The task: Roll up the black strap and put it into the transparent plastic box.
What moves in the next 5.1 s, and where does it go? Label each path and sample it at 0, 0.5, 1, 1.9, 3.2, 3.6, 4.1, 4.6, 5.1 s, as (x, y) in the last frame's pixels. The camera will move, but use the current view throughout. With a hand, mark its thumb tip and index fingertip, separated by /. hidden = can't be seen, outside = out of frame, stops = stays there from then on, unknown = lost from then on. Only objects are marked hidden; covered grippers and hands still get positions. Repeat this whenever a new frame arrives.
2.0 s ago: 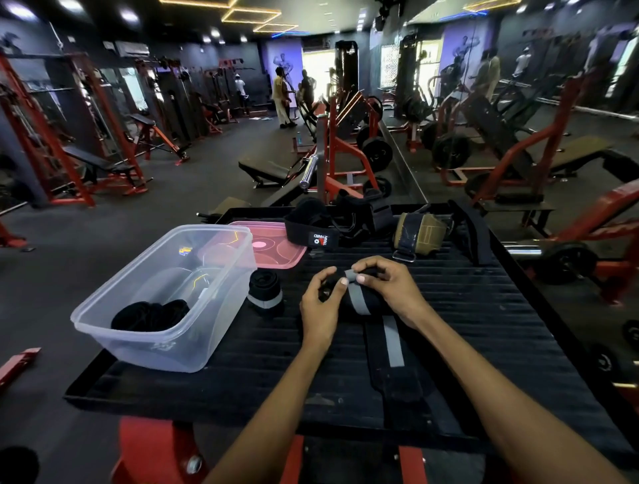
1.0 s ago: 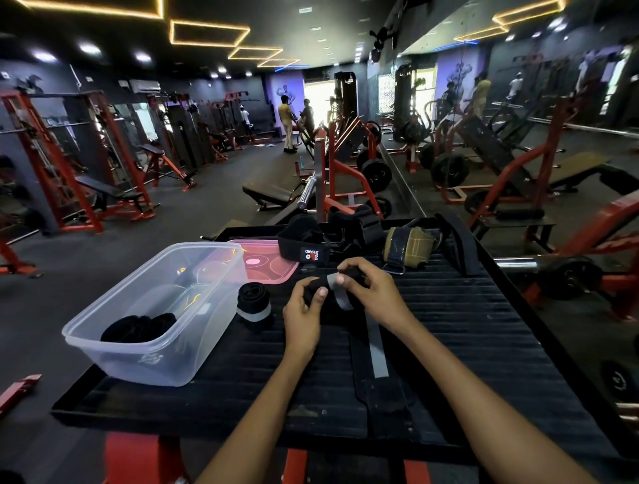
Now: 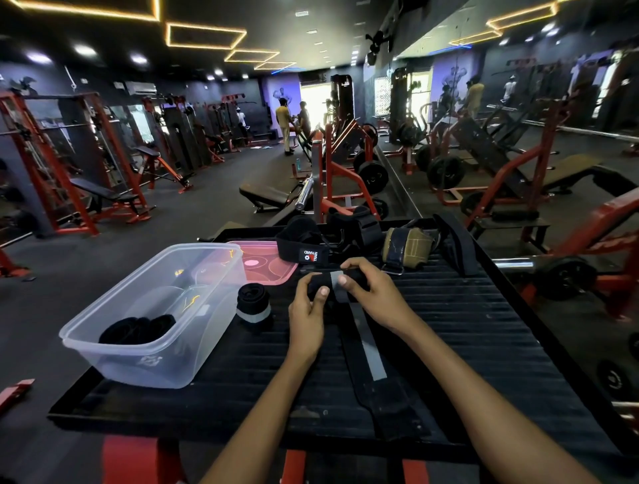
black strap with grey stripe: (338, 286) (336, 286) (338, 282) (350, 291) (349, 295) (349, 294) (345, 293) stops
left hand: (328, 285)/(324, 274) (327, 286)/(324, 277) (325, 286)/(326, 277) (336, 287)/(333, 279) (336, 287)/(334, 285) (334, 290)/(336, 281) (328, 286)/(331, 283) (323, 288)/(323, 281) (321, 287)/(332, 283)
right hand: (340, 278)/(339, 271) (342, 275)/(343, 274) (347, 278)/(345, 267) (357, 284)/(355, 276) (357, 280)/(357, 281) (358, 277)/(356, 281) (355, 281)/(351, 278) (349, 284)/(346, 274) (352, 285)/(346, 274)

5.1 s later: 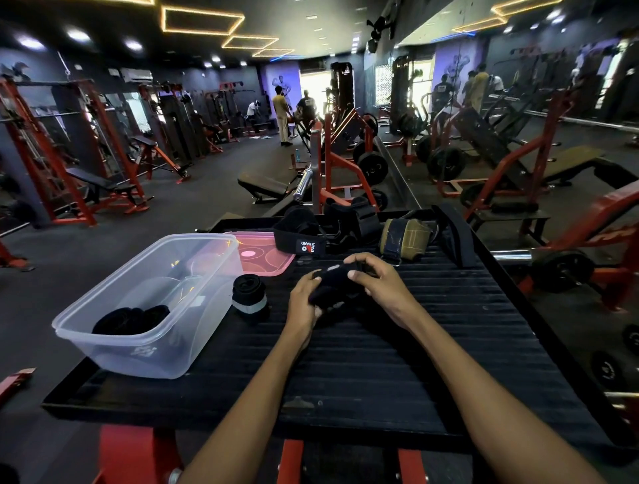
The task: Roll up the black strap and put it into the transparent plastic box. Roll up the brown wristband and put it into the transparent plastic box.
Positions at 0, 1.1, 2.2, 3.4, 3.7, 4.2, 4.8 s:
black strap with grey stripe: (336, 285) (346, 286) (320, 280) (182, 304) (182, 302) (188, 299) (188, 299)
rolled black strap with grey stripe: (250, 295) (250, 295) (266, 276) (132, 308) (129, 307) stops
left hand: (317, 278)/(328, 274) (339, 281)/(340, 272) (282, 279)/(260, 258) (136, 300)/(137, 295) (143, 286)/(137, 281) (258, 256)/(262, 248) (339, 305)/(330, 287)
right hand: (348, 276)/(343, 265) (351, 268)/(353, 266) (300, 290)/(316, 253) (189, 298)/(182, 283) (172, 287)/(166, 261) (272, 257)/(276, 246) (385, 253)/(395, 236)

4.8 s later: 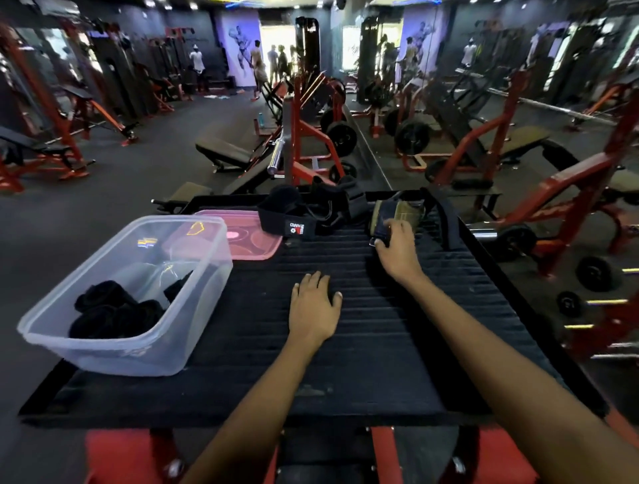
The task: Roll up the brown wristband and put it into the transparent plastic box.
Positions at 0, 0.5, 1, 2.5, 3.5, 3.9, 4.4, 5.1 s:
black strap with grey stripe: (179, 289) (179, 289) (179, 289) (179, 289) (180, 292) (150, 296) (143, 306) (146, 301)
brown wristband with black strap: (393, 220) (391, 221) (346, 292) (313, 311) hidden hidden hidden (281, 321)
brown wristband with black strap: hidden hidden (408, 214) (356, 274) (355, 302) stops
left hand: (336, 289)/(325, 271) (336, 290)/(326, 273) (327, 274)/(322, 259) (305, 307)/(299, 276) (56, 307)/(71, 294) (53, 299)/(60, 280) (44, 299)/(54, 279) (53, 300)/(63, 283)
right hand: (380, 237)/(389, 219) (382, 243)/(408, 206) (347, 280)/(355, 272) (355, 284)/(367, 288) (183, 272)/(188, 280) (157, 293)/(151, 274) (146, 287)/(143, 287) (133, 262)/(144, 257)

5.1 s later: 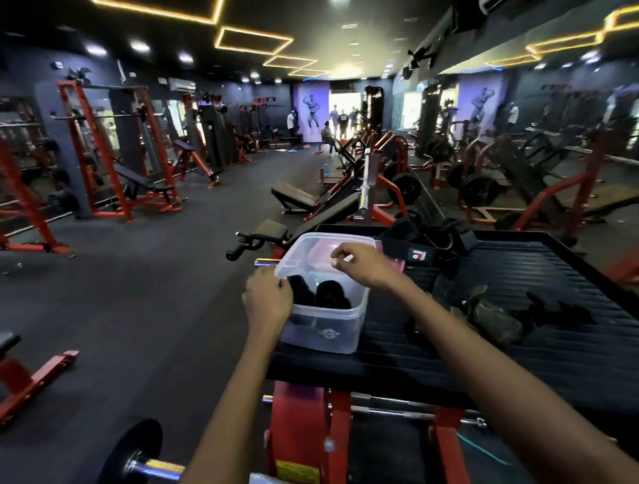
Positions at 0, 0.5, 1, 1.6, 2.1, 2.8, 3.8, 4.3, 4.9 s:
brown wristband with black strap: (494, 319) (494, 319) (503, 322) (493, 302) (487, 306) (496, 303) (501, 305) (494, 302) (488, 313)
left hand: (279, 281)/(279, 271) (439, 301)/(446, 287) (482, 295)/(473, 285) (462, 288)/(458, 280) (470, 292)/(469, 281) (479, 305)/(479, 291) (496, 294)/(489, 279) (481, 299)/(491, 280) (484, 302)/(480, 281)
right hand: (334, 260)/(334, 259) (487, 276)/(478, 271) (548, 320)/(551, 320) (511, 295)/(517, 264) (487, 323)/(481, 301) (500, 307)/(518, 289) (509, 289)/(498, 274) (505, 279)/(499, 266) (494, 301)/(478, 286)

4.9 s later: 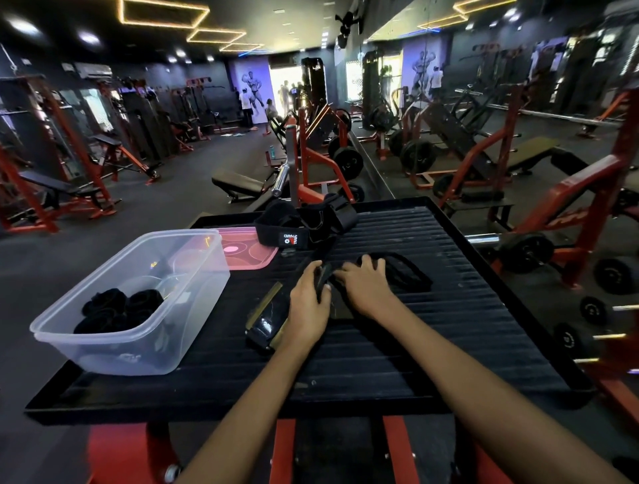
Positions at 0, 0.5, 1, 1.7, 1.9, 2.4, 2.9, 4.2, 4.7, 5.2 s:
brown wristband with black strap: (337, 296) (351, 296) (352, 295) (343, 292) (341, 292) (333, 290) (335, 292) (348, 283) (355, 298) (354, 294)
left hand: (326, 287)/(324, 264) (343, 300)/(323, 269) (342, 279)/(329, 269) (330, 275)/(314, 264) (327, 272)/(314, 266) (332, 293)/(311, 264) (344, 289)/(323, 255) (327, 287)/(332, 251) (328, 288)/(329, 262) (324, 288)/(327, 266)
right hand: (346, 282)/(334, 267) (417, 247)/(408, 238) (426, 271)/(442, 256) (398, 227)/(411, 216) (387, 222)/(399, 218) (339, 264)/(338, 249) (335, 264)/(330, 254) (355, 234)/(353, 234) (337, 239)/(339, 241) (348, 277)/(347, 260)

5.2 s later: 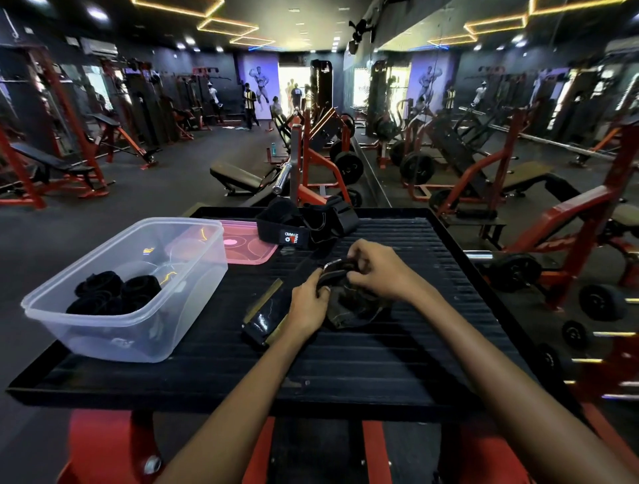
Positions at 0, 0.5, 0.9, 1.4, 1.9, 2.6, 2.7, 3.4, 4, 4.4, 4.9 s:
brown wristband with black strap: (352, 297) (349, 295) (351, 300) (349, 295) (328, 282) (324, 266) (327, 266) (335, 271) (338, 264) (248, 270) (217, 303)
left hand: (323, 289)/(327, 267) (324, 290)/(322, 267) (325, 287)/(324, 260) (321, 290)/(327, 269) (300, 282)/(299, 259) (301, 280)/(300, 254) (307, 278)/(305, 254) (332, 271)/(320, 254) (341, 269)/(318, 245) (245, 289)/(221, 262) (209, 326)/(193, 306)
right hand: (348, 280)/(349, 263) (344, 270)/(332, 267) (327, 254)/(325, 243) (363, 215)/(361, 205) (378, 249)/(390, 252) (357, 276)/(351, 266) (351, 274)/(351, 262) (337, 261)/(330, 260) (333, 269)/(334, 252) (249, 287)/(247, 254) (232, 318)/(219, 285)

